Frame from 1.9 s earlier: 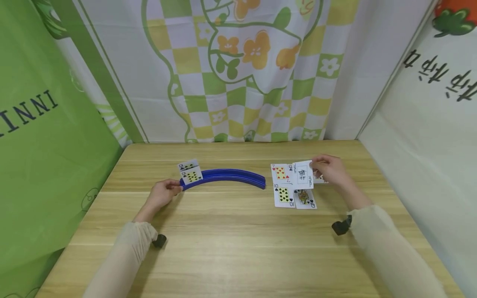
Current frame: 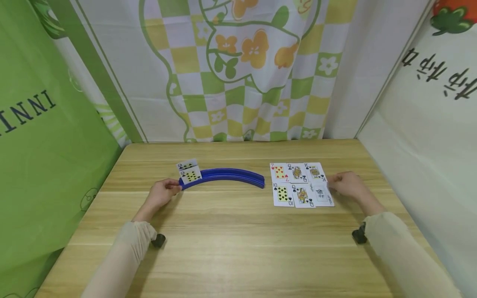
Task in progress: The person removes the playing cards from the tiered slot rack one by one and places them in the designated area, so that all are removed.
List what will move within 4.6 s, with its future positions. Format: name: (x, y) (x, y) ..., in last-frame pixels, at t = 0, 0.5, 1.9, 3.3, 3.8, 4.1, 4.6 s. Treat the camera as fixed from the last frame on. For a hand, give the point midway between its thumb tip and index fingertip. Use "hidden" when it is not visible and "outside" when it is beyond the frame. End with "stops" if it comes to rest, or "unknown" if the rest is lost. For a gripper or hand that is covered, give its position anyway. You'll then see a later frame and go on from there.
right hand: (331, 183) (322, 176) (287, 166) (251, 167) (238, 168) (233, 168) (222, 167)

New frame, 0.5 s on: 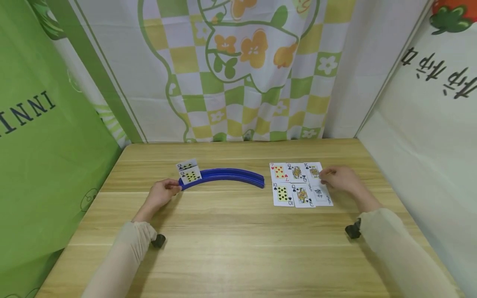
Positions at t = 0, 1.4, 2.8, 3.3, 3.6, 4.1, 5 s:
right hand: (321, 175) (287, 165) (251, 167) (238, 168) (232, 168) (222, 167) (206, 168)

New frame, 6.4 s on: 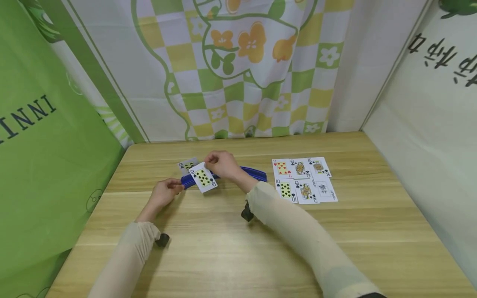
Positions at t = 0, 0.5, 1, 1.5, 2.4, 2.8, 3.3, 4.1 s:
nine of spades card: (203, 177) (217, 177) (229, 177) (241, 176) (260, 179) (269, 181) (279, 188) (287, 208)
right hand: (208, 163) (221, 162) (233, 160) (246, 161) (268, 163) (276, 165) (287, 172) (295, 192)

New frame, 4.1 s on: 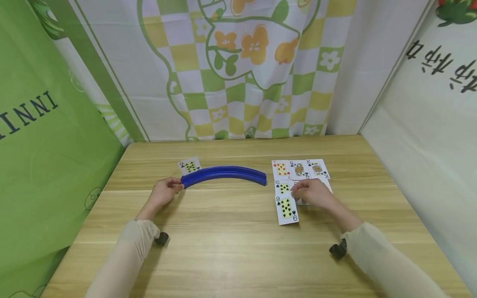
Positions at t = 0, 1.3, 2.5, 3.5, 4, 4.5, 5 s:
right hand: (294, 192) (295, 190) (266, 172) (243, 165) (234, 164) (223, 162) (213, 161)

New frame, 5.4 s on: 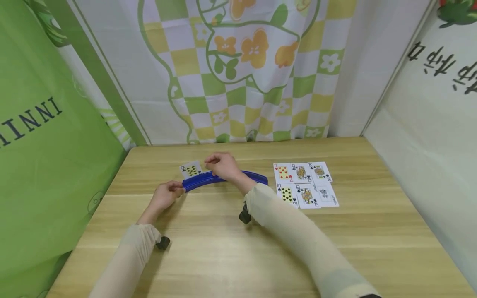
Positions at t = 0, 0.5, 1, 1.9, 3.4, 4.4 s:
nine of clubs card: (192, 171) (192, 170) (192, 170) (202, 168) (237, 170) (269, 174)
left hand: (188, 187) (188, 187) (188, 187) (188, 187) (183, 177) (188, 172)
right hand: (208, 164) (203, 162) (202, 162) (212, 157) (247, 158) (280, 161)

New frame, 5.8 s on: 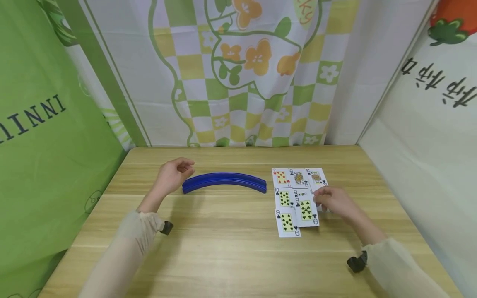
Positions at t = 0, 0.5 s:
nine of clubs card: (306, 211) (309, 223)
right hand: (315, 197) (318, 211)

